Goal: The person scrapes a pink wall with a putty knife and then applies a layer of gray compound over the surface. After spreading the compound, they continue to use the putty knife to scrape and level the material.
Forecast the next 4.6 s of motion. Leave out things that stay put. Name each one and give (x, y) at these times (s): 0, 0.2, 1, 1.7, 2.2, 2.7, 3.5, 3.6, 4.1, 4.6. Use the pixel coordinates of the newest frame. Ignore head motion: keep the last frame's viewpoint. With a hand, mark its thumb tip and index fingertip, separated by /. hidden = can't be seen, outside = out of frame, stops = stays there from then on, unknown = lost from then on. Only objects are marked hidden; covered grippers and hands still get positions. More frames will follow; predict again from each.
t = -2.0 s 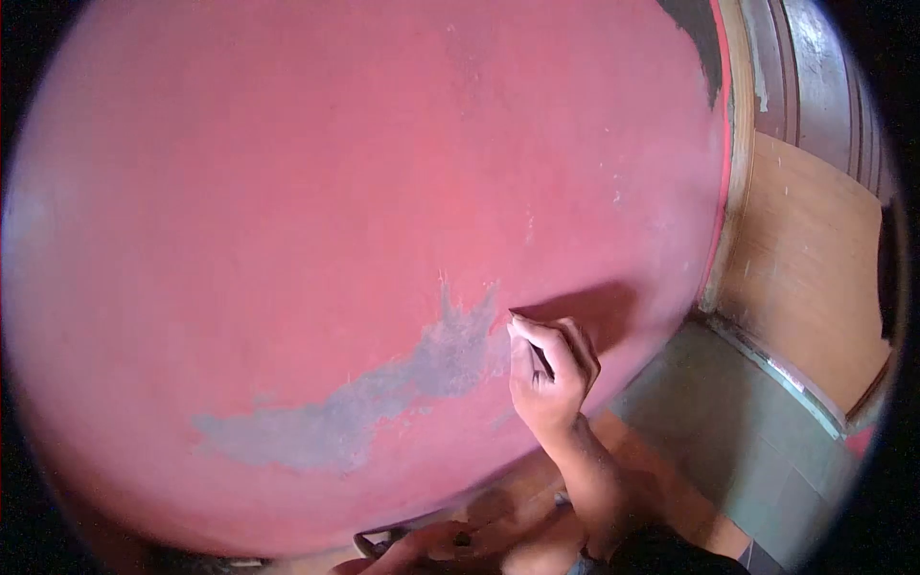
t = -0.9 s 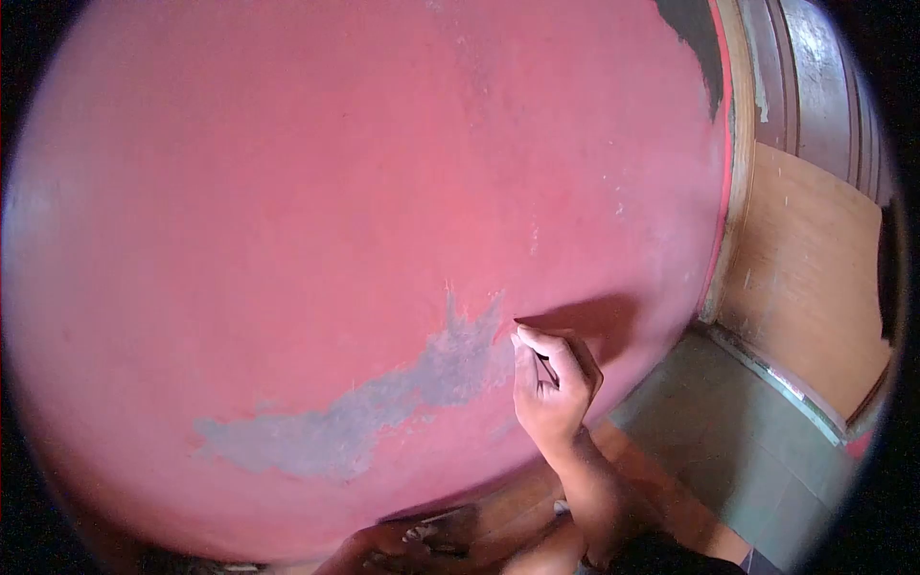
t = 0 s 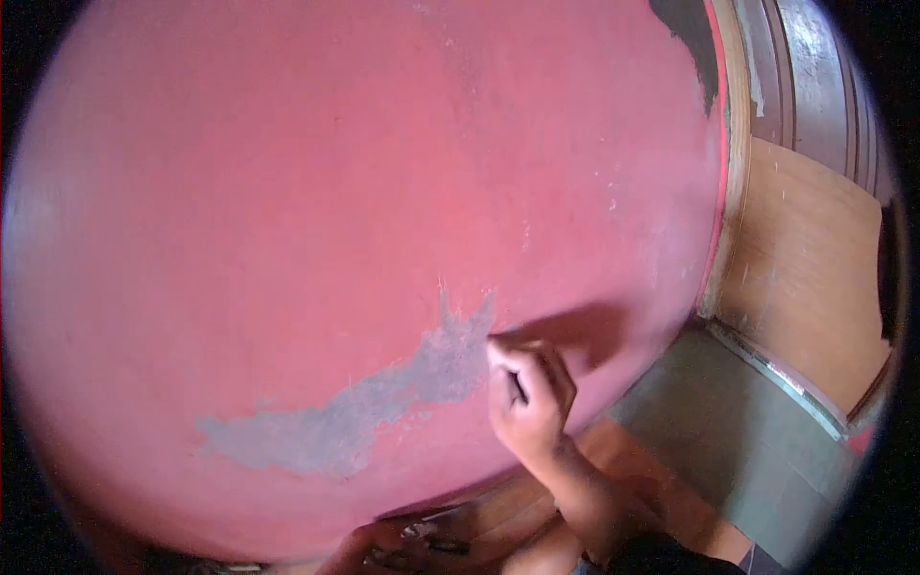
putty knife with wooden handle: (516, 385) (517, 386) (524, 378) (529, 375) (510, 395) (528, 407) (476, 496) (486, 489) (480, 494) (492, 496)
right hand: (499, 355)/(499, 345) (499, 355)/(498, 348) (512, 350)/(510, 334) (500, 362)/(504, 350) (498, 367)/(502, 357) (513, 380)/(527, 363) (466, 499)/(466, 490) (476, 491)/(477, 478) (470, 491)/(474, 486) (461, 503)/(476, 496)

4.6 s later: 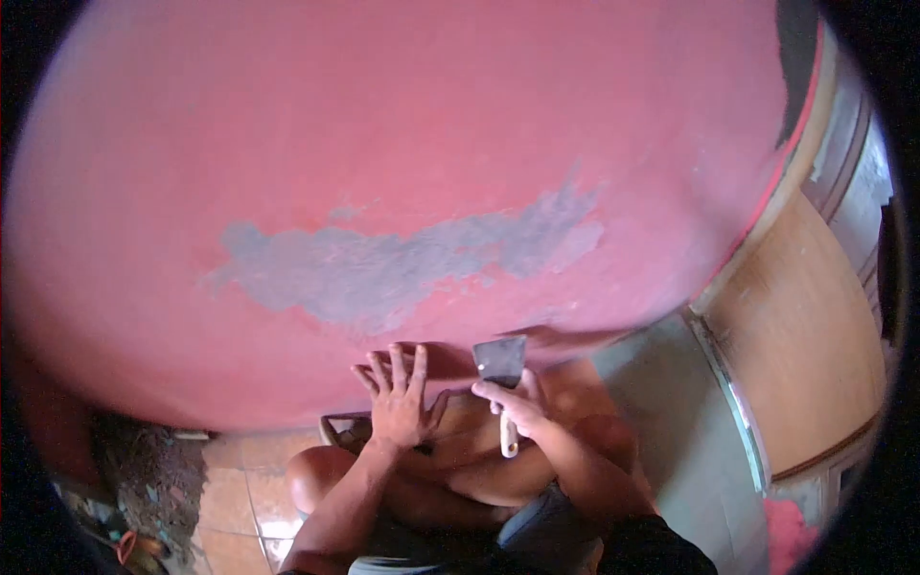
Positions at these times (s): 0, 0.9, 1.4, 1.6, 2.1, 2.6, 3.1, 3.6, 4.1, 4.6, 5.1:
putty knife with wooden handle: (503, 387) (512, 387) (536, 370) (555, 355) (655, 248) (601, 273) (602, 269) (595, 279) (614, 262) (586, 284) (618, 267)
right hand: (474, 386)/(485, 384) (507, 367)/(513, 340) (543, 352)/(528, 336) (559, 338)/(550, 327) (671, 229)/(678, 199) (589, 246)/(603, 238) (592, 239)/(597, 235) (589, 242)/(595, 237) (597, 239)/(605, 234) (584, 252)/(591, 246) (599, 244)/(605, 237)

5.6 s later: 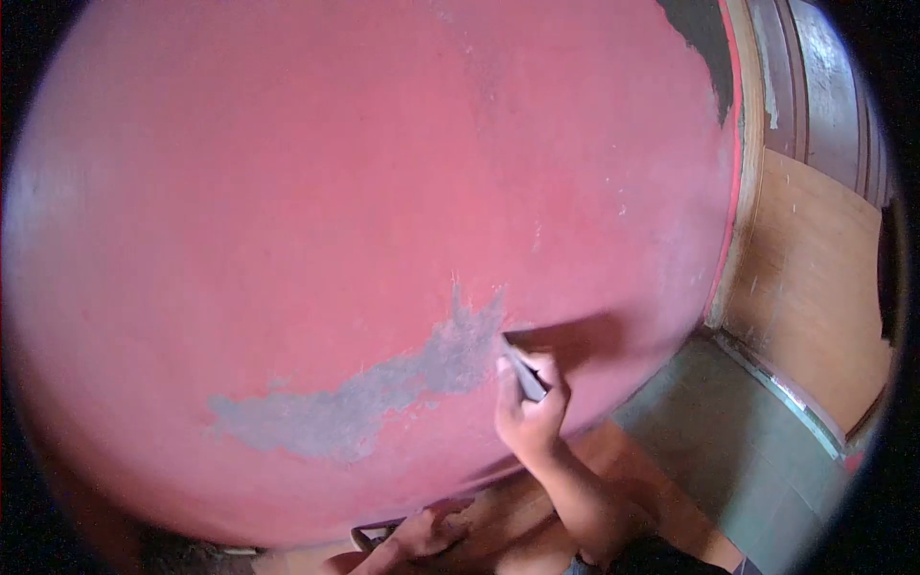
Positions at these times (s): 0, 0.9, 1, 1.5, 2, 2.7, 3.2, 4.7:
putty knife with wooden handle: (529, 381) (495, 403) (492, 410) (486, 439) (480, 433) (460, 414) (457, 412) (509, 374)
left hand: (471, 527)/(467, 498) (509, 467)/(438, 395) (537, 486)/(461, 400) (566, 520)/(555, 479) (563, 511)/(547, 493) (551, 493)/(520, 504) (558, 508)/(532, 513) (538, 498)/(534, 472)
right hand: (507, 359)/(514, 356) (455, 409)/(468, 389) (451, 417)/(461, 401) (433, 426)/(457, 410) (428, 422)/(444, 413) (419, 392)/(420, 388) (417, 383)/(421, 385) (476, 356)/(478, 354)

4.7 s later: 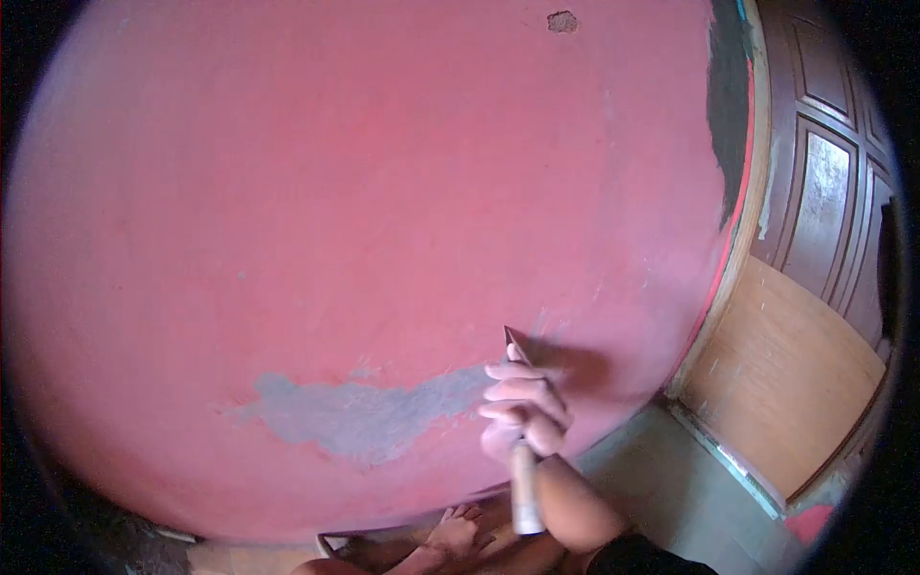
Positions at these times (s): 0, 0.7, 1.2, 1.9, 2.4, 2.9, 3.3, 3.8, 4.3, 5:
putty knife with wooden handle: (520, 425) (497, 435) (507, 423) (490, 424) (464, 454) (464, 454) (466, 456) (455, 461) (439, 461) (426, 484)
right hand: (496, 407)/(488, 404) (497, 395)/(486, 379) (497, 391)/(485, 376) (492, 378)/(480, 368) (457, 419)/(439, 409) (454, 423)/(456, 403) (456, 422)/(457, 402) (441, 423)/(435, 408) (425, 421)/(426, 406) (411, 444)/(407, 428)

